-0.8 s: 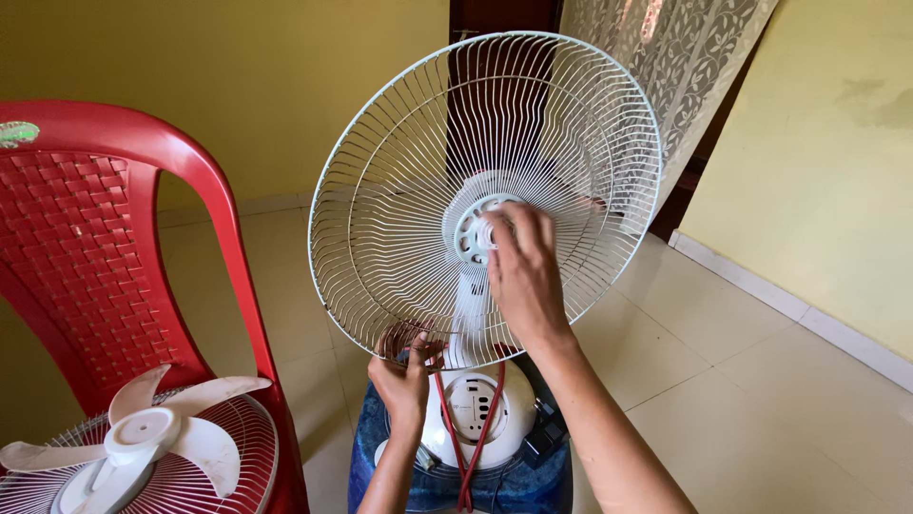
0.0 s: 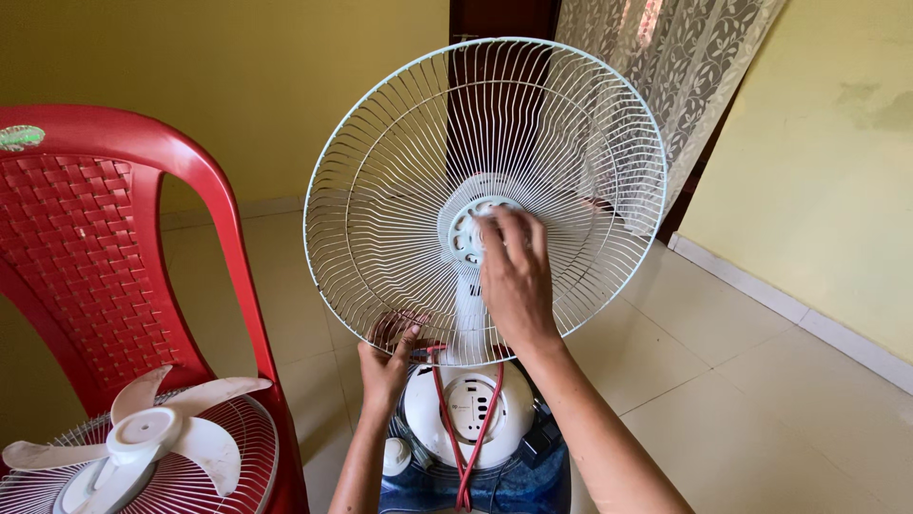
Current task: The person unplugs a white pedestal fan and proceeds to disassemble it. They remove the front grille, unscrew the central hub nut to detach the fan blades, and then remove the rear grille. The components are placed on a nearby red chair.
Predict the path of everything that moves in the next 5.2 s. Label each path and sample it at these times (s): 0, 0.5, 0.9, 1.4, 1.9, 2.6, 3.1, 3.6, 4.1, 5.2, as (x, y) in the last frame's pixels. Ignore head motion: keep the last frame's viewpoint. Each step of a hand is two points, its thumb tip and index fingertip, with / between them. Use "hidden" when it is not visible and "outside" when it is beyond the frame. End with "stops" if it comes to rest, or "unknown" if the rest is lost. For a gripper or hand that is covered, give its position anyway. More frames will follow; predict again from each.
pale blue wire rear fan grille: (484, 203) (484, 201) (486, 198) (484, 197) (482, 200) (470, 196) (475, 211) (468, 226) (471, 285) (481, 244)
white plastic grille lock nut: (489, 231) (488, 231) (491, 230) (490, 229) (486, 230) (484, 228) (484, 235) (460, 199) (486, 237) (469, 223)
left hand: (415, 328)/(414, 325) (416, 329)/(415, 324) (417, 327)/(415, 320) (417, 327)/(413, 319) (418, 328)/(412, 318) (415, 328)/(409, 316) (411, 337)/(401, 323) (409, 318)/(404, 308) (410, 341)/(411, 336) (420, 344)/(419, 343)
right hand: (476, 250)/(488, 212) (474, 260)/(473, 226) (473, 259)/(487, 218) (470, 247)/(513, 218) (473, 247)/(490, 212) (480, 256)/(479, 214) (468, 253)/(479, 217) (463, 223)/(467, 183) (484, 269)/(475, 234) (453, 238)/(455, 224)

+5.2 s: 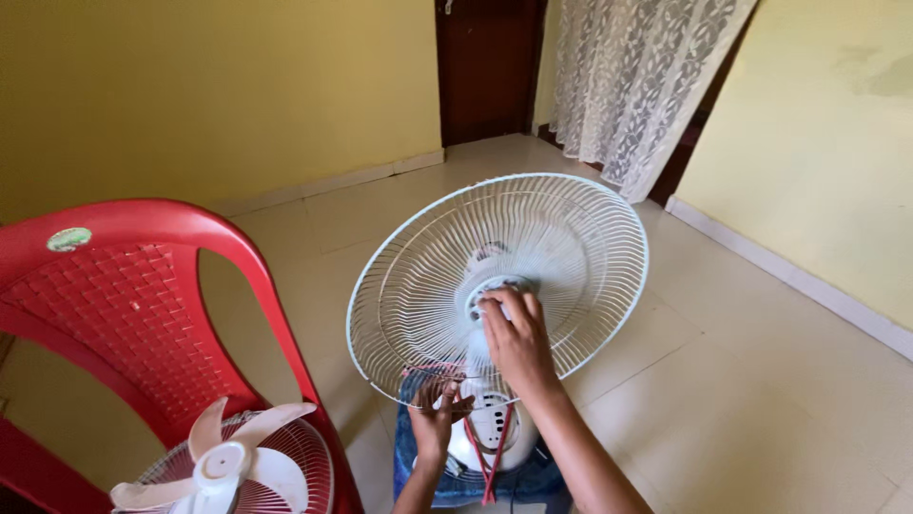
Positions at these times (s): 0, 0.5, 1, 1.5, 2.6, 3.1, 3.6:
pale blue wire rear fan grille: (498, 288) (479, 292) (485, 283) (493, 284) (507, 285) stops
white plastic grille lock nut: (495, 304) (505, 301) (516, 305) (510, 311) (512, 310) (521, 311) (512, 310)
left hand: (453, 388)/(451, 384) (456, 383)/(453, 377) (451, 388)/(444, 381) (414, 371)/(406, 369) (373, 359)/(357, 333) (375, 363)/(361, 336) (374, 367)/(361, 336)
right hand: (482, 319)/(483, 306) (484, 338)/(477, 332) (508, 318)/(513, 289) (500, 329)/(532, 285) (495, 321)/(525, 290) (501, 328)/(516, 296) (496, 321)/(534, 295)

